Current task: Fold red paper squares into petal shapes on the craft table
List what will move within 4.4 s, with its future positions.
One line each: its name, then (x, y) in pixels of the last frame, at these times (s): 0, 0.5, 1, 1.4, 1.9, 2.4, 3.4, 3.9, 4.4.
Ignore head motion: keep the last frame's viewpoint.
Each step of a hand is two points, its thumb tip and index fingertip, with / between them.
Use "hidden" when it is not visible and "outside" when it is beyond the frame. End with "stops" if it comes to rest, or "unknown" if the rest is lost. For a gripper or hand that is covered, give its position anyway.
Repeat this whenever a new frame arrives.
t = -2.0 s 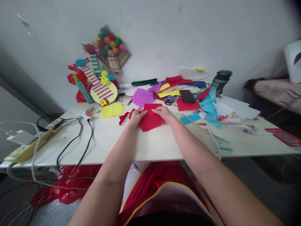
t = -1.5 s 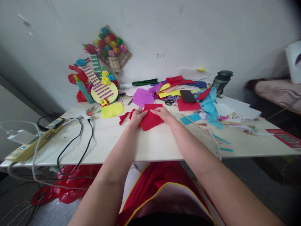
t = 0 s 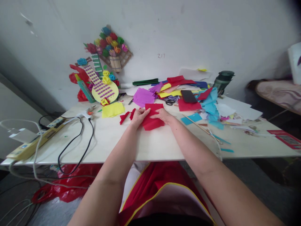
left hand: (151, 110)/(147, 116) (147, 108)/(144, 117) (151, 111)/(147, 115) (151, 111)/(147, 115) (144, 106)/(142, 110) (149, 112)/(146, 113) (146, 110)/(145, 112) stops
right hand: (150, 118)/(150, 115) (149, 119)/(150, 115) (150, 115)/(151, 115) (151, 111)/(153, 113) (153, 108)/(154, 109) (153, 111)/(154, 110) (153, 112)/(151, 110) (155, 113)/(150, 110) (156, 113)/(150, 113)

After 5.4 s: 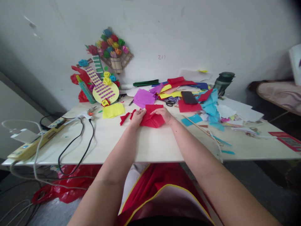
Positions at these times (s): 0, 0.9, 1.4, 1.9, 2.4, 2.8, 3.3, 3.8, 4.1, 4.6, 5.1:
red crepe paper square: (152, 120) (153, 121) (154, 123) (154, 123) (153, 121) (153, 120) (152, 117) (146, 111) (148, 110) (152, 111) (152, 109)
left hand: (148, 110)/(147, 113) (149, 110)/(146, 115) (153, 111)/(148, 117) (151, 112)/(147, 116) (149, 111)/(145, 115) (150, 110)/(148, 114) (148, 109)/(144, 114) (138, 105)/(137, 111) (141, 106)/(140, 109) (149, 111)/(148, 112) (149, 110)/(148, 111)
right hand: (156, 113)/(151, 116) (151, 114)/(154, 115) (151, 114)/(155, 117) (152, 114)/(155, 117) (151, 113)/(155, 116) (152, 111)/(155, 115) (153, 109)/(155, 113) (152, 108)/(152, 113) (150, 112)/(151, 114) (155, 107)/(156, 108) (153, 108)/(154, 108)

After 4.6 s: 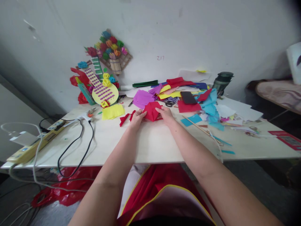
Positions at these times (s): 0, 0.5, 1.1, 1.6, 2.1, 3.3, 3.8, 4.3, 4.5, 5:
red crepe paper square: (151, 112) (151, 110) (152, 111) (152, 112) (151, 116) (152, 119) stops
right hand: (155, 108)/(155, 109) (153, 109)/(153, 108) (152, 114)/(154, 108) (152, 114)/(153, 109) (152, 113)/(151, 111) (156, 114)/(152, 111) (155, 110)/(153, 113) (152, 114)/(151, 110) (152, 114)/(151, 112) (151, 113)/(153, 116)

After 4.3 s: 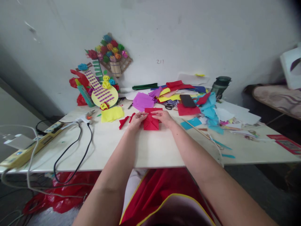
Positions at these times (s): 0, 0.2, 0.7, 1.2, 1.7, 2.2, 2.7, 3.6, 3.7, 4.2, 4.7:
left hand: (148, 116)/(148, 114) (148, 115)/(147, 115) (149, 114)/(147, 116) (145, 117)/(147, 112) (148, 116)/(149, 115) (147, 116)/(146, 117) (149, 115)/(148, 118) (150, 116)/(146, 119) (150, 116)/(145, 119) (150, 116)/(146, 120) (151, 118)/(148, 120)
right hand: (152, 117)/(151, 113) (152, 117)/(151, 114) (151, 116)/(153, 119) (152, 115)/(154, 119) (151, 116)/(152, 117) (151, 116)/(152, 118) (151, 117)/(153, 119) (152, 114)/(155, 118) (154, 111)/(154, 116) (153, 114)/(155, 117) (151, 117)/(152, 118)

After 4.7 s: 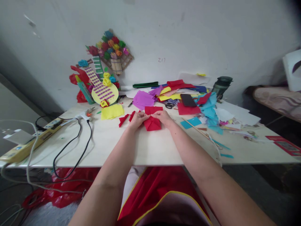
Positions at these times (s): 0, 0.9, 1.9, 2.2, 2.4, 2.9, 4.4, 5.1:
red crepe paper square: (152, 124) (149, 116) (149, 117) (149, 116) stops
left hand: (151, 117)/(148, 119) (146, 110)/(143, 114) (148, 114)/(145, 112) (148, 114)/(146, 112) (148, 113)/(147, 111) (148, 113)/(147, 111) (148, 117)/(148, 113) (149, 118)/(150, 114)
right hand: (151, 115)/(152, 116) (150, 116)/(153, 116) (148, 116)/(152, 116) (148, 115)/(151, 115) (147, 116)/(150, 116) (147, 115)/(149, 116) (151, 119)/(146, 119) (147, 119)/(148, 119)

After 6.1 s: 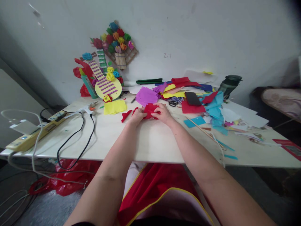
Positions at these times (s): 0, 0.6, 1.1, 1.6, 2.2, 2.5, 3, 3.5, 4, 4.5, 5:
left hand: (151, 115)/(152, 112) (153, 113)/(153, 111) (152, 112)/(152, 111) (152, 112)/(151, 110) (154, 113)/(152, 109) (155, 116)/(155, 110) (154, 112)/(154, 113) (155, 114)/(151, 117) (155, 114)/(153, 115) (152, 109)/(149, 111) (152, 108)/(149, 111)
right hand: (152, 114)/(154, 115) (152, 114)/(154, 115) (157, 106)/(158, 106) (154, 110)/(158, 112) (155, 107)/(156, 108) (153, 112)/(156, 112) (155, 110)/(156, 110) (155, 109)/(156, 109) (155, 109)/(156, 109) (156, 105)/(156, 109) (151, 110)/(153, 112)

